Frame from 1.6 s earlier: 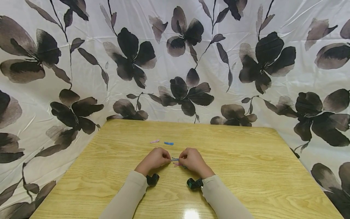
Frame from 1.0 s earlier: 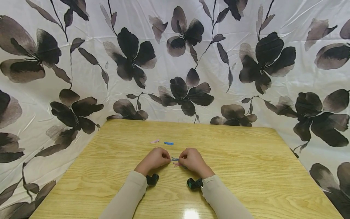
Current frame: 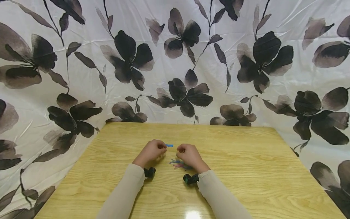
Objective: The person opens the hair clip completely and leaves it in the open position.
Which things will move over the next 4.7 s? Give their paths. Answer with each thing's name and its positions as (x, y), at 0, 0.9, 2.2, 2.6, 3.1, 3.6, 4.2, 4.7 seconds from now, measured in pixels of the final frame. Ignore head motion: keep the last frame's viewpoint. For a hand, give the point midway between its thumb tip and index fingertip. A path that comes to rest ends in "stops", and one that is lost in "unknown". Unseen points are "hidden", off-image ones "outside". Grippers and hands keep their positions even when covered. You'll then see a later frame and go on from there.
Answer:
bright blue hair clip: (169, 145) (169, 146) (169, 146) (169, 147) (170, 146) (173, 144) (178, 147) (182, 149)
left hand: (162, 148) (159, 142) (160, 145) (160, 145) (161, 145) (164, 143) (169, 146) (172, 149)
right hand: (172, 150) (168, 145) (168, 146) (168, 147) (169, 147) (172, 145) (177, 147) (180, 149)

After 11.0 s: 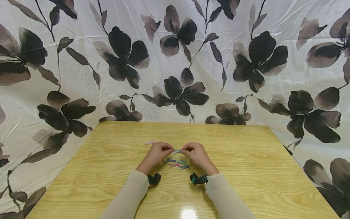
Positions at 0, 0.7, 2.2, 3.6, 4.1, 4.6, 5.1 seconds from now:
left hand: (169, 150) (169, 151) (169, 154) (168, 153) (166, 150) (159, 144) (151, 142)
right hand: (176, 150) (176, 152) (175, 156) (175, 156) (172, 151) (166, 148) (161, 144)

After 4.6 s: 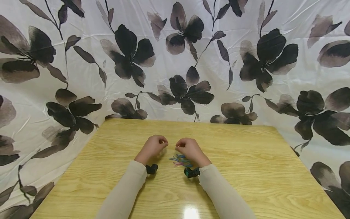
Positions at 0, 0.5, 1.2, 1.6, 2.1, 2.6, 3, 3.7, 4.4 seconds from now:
left hand: (163, 143) (156, 140) (147, 138) (145, 140) (145, 141) (146, 143) (145, 144) (145, 142) (149, 141)
right hand: (171, 147) (166, 143) (159, 139) (156, 139) (155, 140) (153, 141) (154, 140) (153, 141) (156, 140)

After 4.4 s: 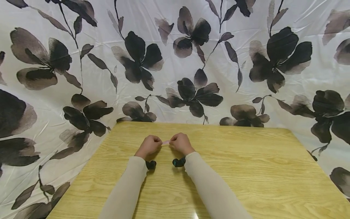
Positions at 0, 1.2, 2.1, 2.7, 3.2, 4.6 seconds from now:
light pink hair clip: (166, 142) (177, 145) (186, 149) (190, 151) stops
left hand: (157, 143) (169, 146) (178, 149) (181, 150) stops
right hand: (165, 142) (175, 145) (185, 149) (188, 152) stops

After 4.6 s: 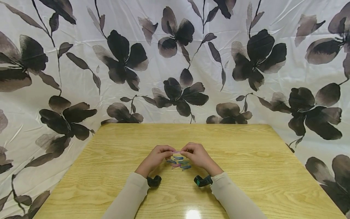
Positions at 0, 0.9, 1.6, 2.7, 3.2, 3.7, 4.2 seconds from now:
light pink hair clip: (177, 152) (177, 153) (177, 155) (174, 161) (173, 165) (173, 169) hidden
left hand: (170, 151) (170, 152) (170, 153) (165, 160) (165, 164) (164, 169) unknown
right hand: (175, 152) (175, 153) (175, 153) (172, 160) (172, 164) (171, 168) unknown

